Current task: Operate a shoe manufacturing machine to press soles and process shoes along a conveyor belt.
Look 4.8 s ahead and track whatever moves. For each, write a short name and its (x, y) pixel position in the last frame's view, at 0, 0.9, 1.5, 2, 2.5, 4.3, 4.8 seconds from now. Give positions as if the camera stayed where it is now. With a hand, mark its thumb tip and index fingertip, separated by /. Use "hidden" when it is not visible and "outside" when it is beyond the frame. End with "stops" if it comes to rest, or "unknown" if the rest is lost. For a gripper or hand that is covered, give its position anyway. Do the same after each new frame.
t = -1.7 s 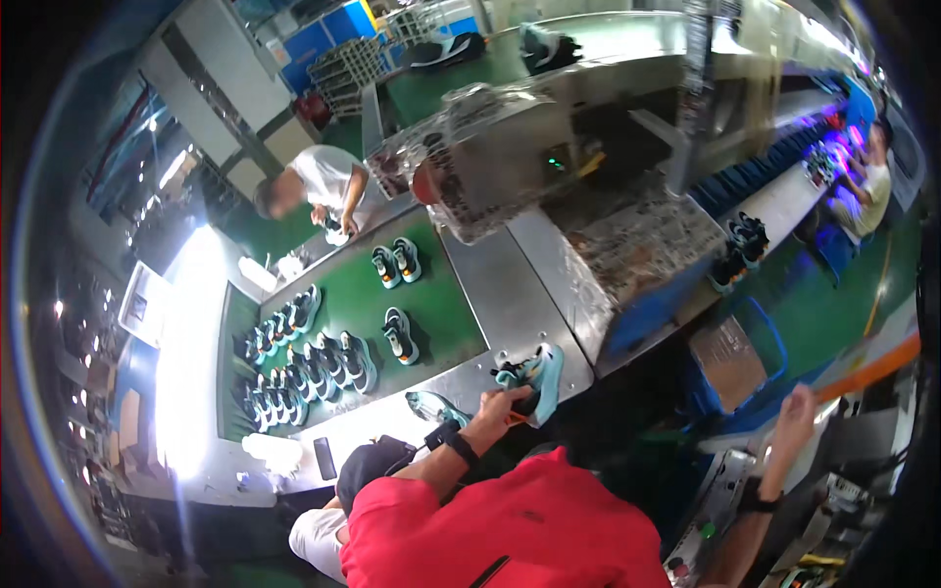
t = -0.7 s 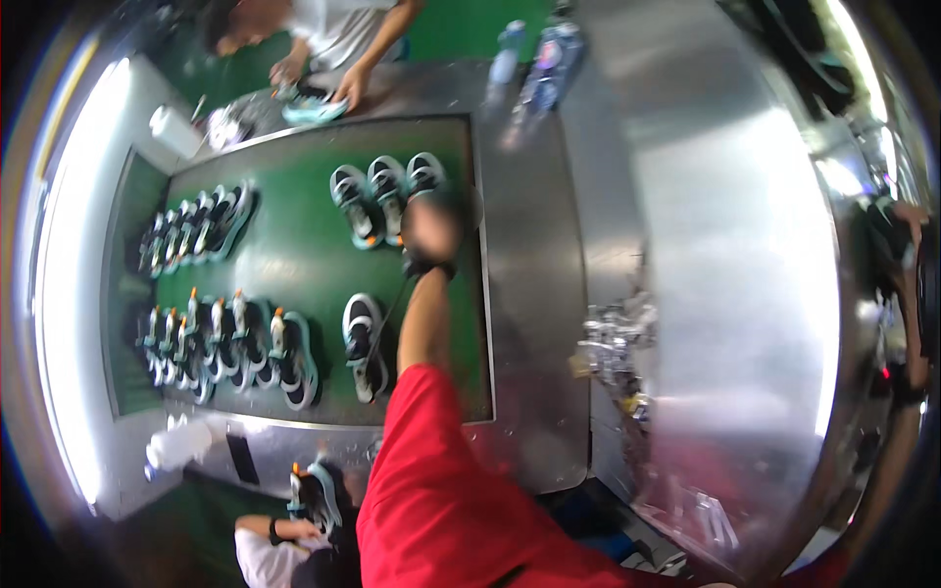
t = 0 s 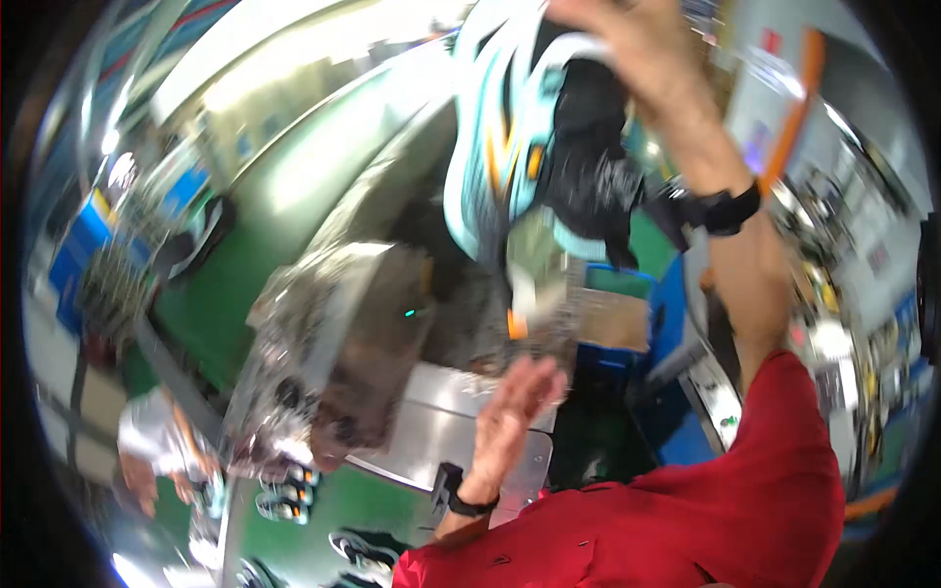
black and turquoise sneaker: (537, 140) (827, 454) (851, 461) (803, 392) (823, 378) hidden hidden
black and turquoise sneaker: hidden (839, 403) (821, 383) (785, 352) (731, 382) (492, 507) (350, 450)
left hand: (507, 412)/(531, 367) (822, 418)/(811, 408) (818, 390)/(811, 389) (767, 369)/(756, 357) (715, 389)/(707, 386) (501, 512)/(497, 513) (352, 453)/(355, 459)
right hand: (542, 25)/(536, 6) (830, 466)/(838, 459) (859, 462)/(865, 461) (815, 379)/(822, 383) (735, 423)/(738, 417) unknown

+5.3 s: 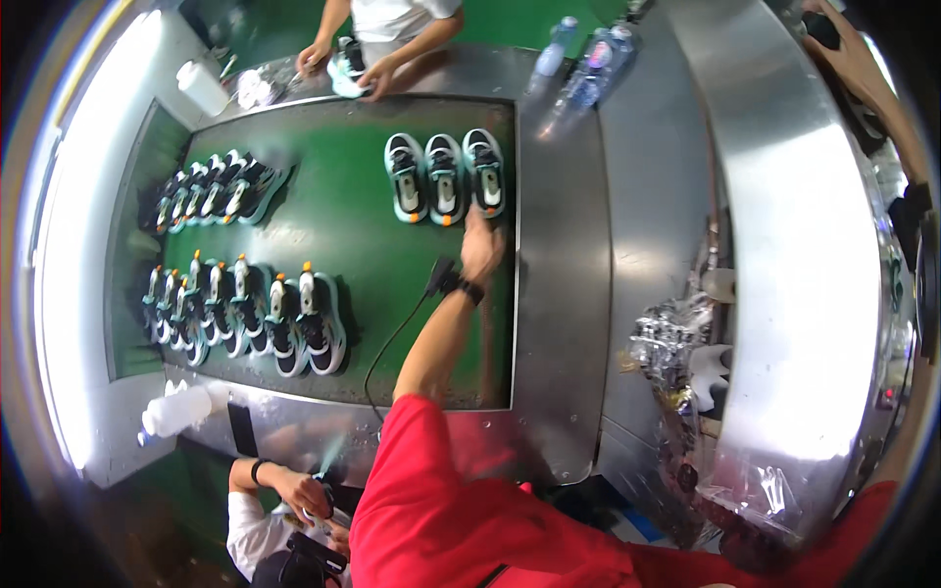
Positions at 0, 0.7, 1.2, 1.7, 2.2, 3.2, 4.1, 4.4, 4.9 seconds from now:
black and turquoise sneaker: (841, 73) hidden outside outside outside outside hidden hidden hidden
black and turquoise sneaker: hidden hidden outside outside outside outside (538, 403) (532, 237) (556, 219)
left hand: (494, 230)/(474, 199) (643, 488)/(646, 465) outside outside outside outside/(616, 582) (513, 356)/(504, 349) (519, 229)/(506, 221) (616, 454)/(614, 433)

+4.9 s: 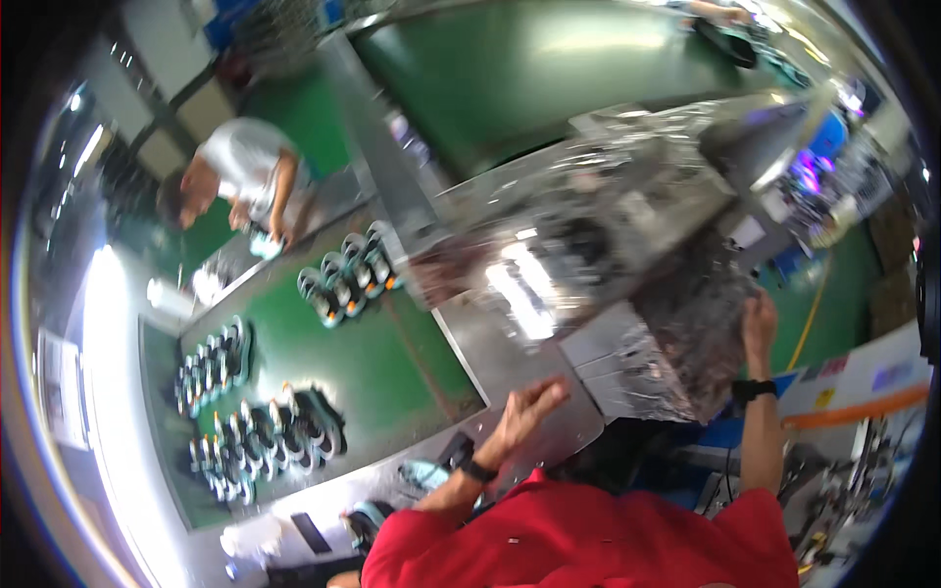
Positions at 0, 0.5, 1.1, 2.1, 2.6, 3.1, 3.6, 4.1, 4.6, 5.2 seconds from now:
black and turquoise sneaker: (728, 41) (728, 41) (728, 41) (728, 41) (674, 20) (726, 93) (782, 237) (709, 314) (709, 301) (790, 409)
left hand: (557, 391)/(561, 377) (767, 419)/(750, 353) (818, 393)/(802, 329) (767, 151)/(732, 101) (686, 45)/outside (543, 28)/(524, 13) (770, 160)/(749, 131) (674, 342)/(688, 293) (699, 349)/(697, 291) (773, 427)/(772, 378)
right hand: (753, 300)/(759, 289) (753, 353)/(747, 350) (817, 299)/(797, 260) (731, 303)/(739, 291) (724, 313)/(737, 315) (725, 307)/(733, 309) (776, 307)/(799, 258) (724, 357)/(738, 312) (729, 320)/(735, 278) (779, 450)/(807, 423)

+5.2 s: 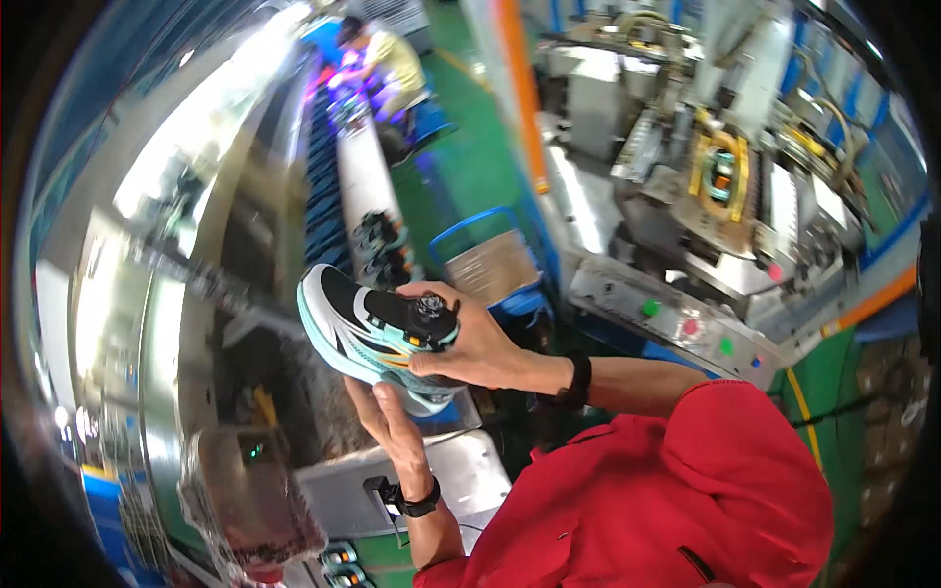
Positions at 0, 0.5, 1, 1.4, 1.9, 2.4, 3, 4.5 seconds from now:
black and turquoise sneaker: (379, 335) (782, 229) (828, 267) (742, 176) (701, 153) (701, 153) (701, 153) hidden
black and turquoise sneaker: (720, 173) (720, 173) (716, 165) (701, 194) (531, 315) (495, 440) (440, 539) (408, 567)
left hand: (380, 381)/(354, 351) (714, 188)/(701, 183) (718, 178)/(706, 167) (690, 202)/(684, 201) (532, 341)/(518, 333) (497, 440)/(496, 442) (437, 543)/(436, 554) (412, 553)/(415, 570)
right hand: (416, 363)/(406, 295) (789, 249)/(799, 223) (837, 279)/(851, 268) (744, 160)/(759, 160) (697, 155)/(706, 146) (610, 272)/(609, 268) (612, 268)/(612, 256) (128, 336)/(124, 327)

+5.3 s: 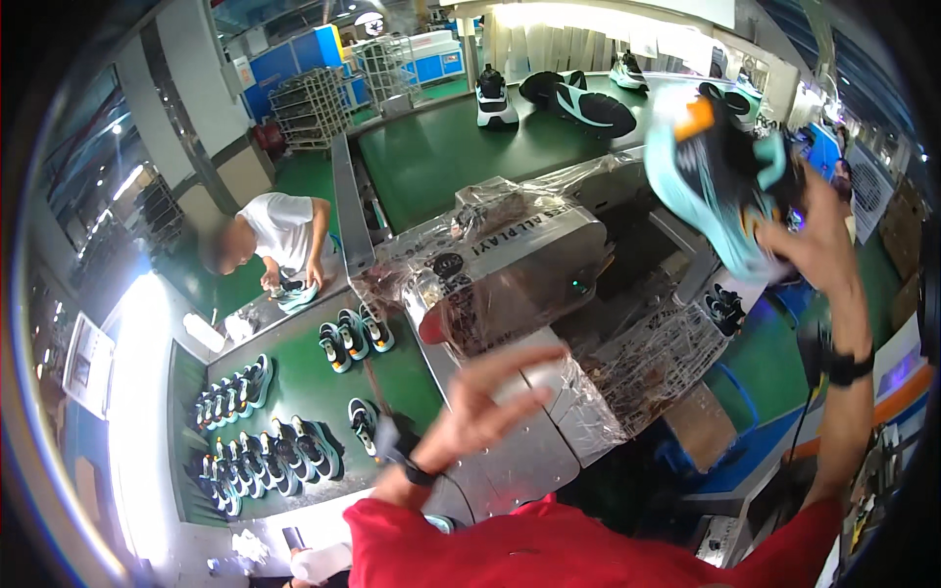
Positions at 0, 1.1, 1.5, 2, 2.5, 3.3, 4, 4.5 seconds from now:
black and turquoise sneaker: (720, 176) (666, 364) (672, 341) (693, 322) (684, 325) (686, 332) (772, 328) (770, 299)
black and turquoise sneaker: hidden (451, 68) (655, 390) (674, 357) (660, 364) (664, 357) (757, 352) (755, 304)
left hand: (540, 390)/(545, 348) (440, 116)/(419, 75) (619, 381)/(655, 352) (673, 365)/(672, 325) (672, 332)/(656, 332) (683, 307)/(683, 299) (685, 369)/(668, 324) (640, 414)/(654, 357)
right hand: (757, 222)/(759, 152) (659, 365)/(660, 333) (685, 339)/(680, 315) (698, 381)/(703, 354) (684, 389)/(680, 378) (667, 384)/(667, 374) (786, 366)/(784, 351) (770, 314)/(767, 306)

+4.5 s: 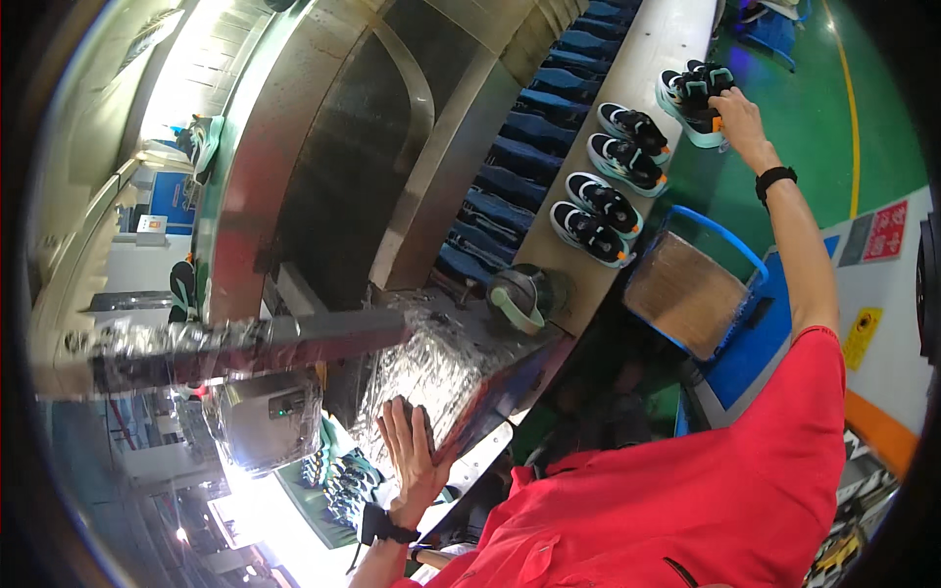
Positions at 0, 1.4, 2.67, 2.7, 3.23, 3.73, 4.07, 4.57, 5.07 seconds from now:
black and turquoise sneaker: hidden (181, 49) (177, 372) (195, 413) outside hidden outside (802, 570) (790, 585)
black and turquoise sneaker: hidden hidden hidden hidden (816, 534) (816, 534) (819, 534) outside (610, 534)
left hand: (453, 448)/(416, 408) (481, 437)/(428, 397) (357, 474)/(374, 440) (342, 469)/(365, 437) outside outside/(795, 557) (801, 544)/(818, 522) outside/(721, 573) (580, 548)/(588, 535)
right hand: (724, 115)/(712, 102) (457, 244)/(474, 188) (114, 478)/(95, 448) (121, 508)/(103, 482) outside outside outside (816, 555)/(819, 558) (746, 564)/(749, 562)

